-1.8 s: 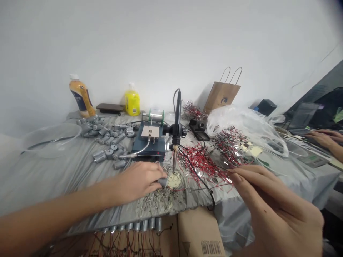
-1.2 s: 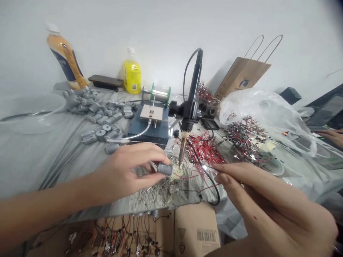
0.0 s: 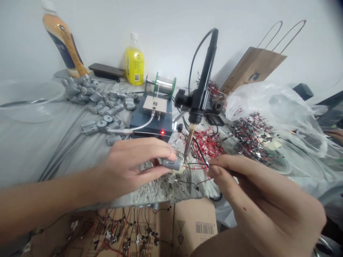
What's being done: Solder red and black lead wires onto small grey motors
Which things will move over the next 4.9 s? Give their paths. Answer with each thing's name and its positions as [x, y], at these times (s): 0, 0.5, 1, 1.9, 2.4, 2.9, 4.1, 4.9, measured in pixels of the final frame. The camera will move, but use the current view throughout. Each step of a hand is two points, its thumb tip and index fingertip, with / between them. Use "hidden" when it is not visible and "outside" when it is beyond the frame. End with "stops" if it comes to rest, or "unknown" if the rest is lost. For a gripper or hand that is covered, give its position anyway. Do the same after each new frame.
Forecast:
red and black lead wire assembly: [199, 167] [200, 168] [218, 174] [200, 170] [198, 168] stops
right hand: [215, 168]/[215, 171] [213, 168]/[211, 160] [238, 183]/[234, 181] [215, 172]/[210, 176] [210, 171]/[205, 173] [207, 171]/[201, 175] stops

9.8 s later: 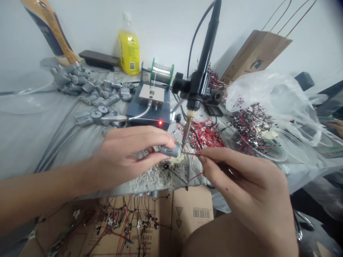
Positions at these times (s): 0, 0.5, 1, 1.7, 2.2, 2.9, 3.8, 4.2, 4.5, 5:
small grey cylindrical motor: [170, 150] [170, 151] [170, 152] [170, 152] [169, 152] [169, 153] outside outside outside [195, 253]
red and black lead wire assembly: [196, 156] [194, 156] [195, 157] [196, 158] [196, 158] [195, 158] outside outside hidden outside
left hand: [168, 151]/[173, 148] [168, 152]/[175, 149] [168, 154]/[173, 149] [169, 156]/[174, 151] [167, 155]/[172, 150] [167, 156]/[171, 149] outside outside outside outside
right hand: [204, 157]/[198, 162] [205, 157]/[198, 161] [207, 158]/[199, 161] [208, 159]/[200, 161] [208, 161]/[201, 162] [207, 162]/[199, 163] outside outside unknown

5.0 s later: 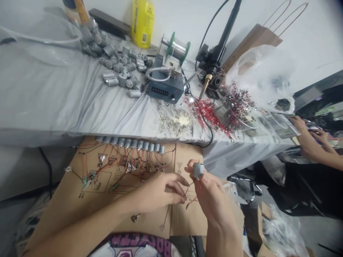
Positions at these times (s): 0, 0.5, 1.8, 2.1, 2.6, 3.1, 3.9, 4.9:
small grey cylindrical motor: [198, 171] [177, 155] [167, 151] stops
red and black lead wire assembly: [182, 192] [172, 175] [165, 170] [162, 171] [160, 174] stops
left hand: [187, 201]/[187, 189] [172, 186]/[173, 176] [149, 160]/[162, 152] [152, 153]/[163, 147] [137, 157]/[141, 151] [98, 167]/[106, 161] [69, 188]/[68, 180] [70, 194]/[70, 184]
right hand: [200, 175]/[189, 174] [174, 155]/[177, 162] [173, 158]/[165, 145] [172, 157]/[165, 146] [163, 159]/[166, 150] [143, 163]/[152, 150] [120, 160]/[133, 145] [93, 165]/[109, 147]

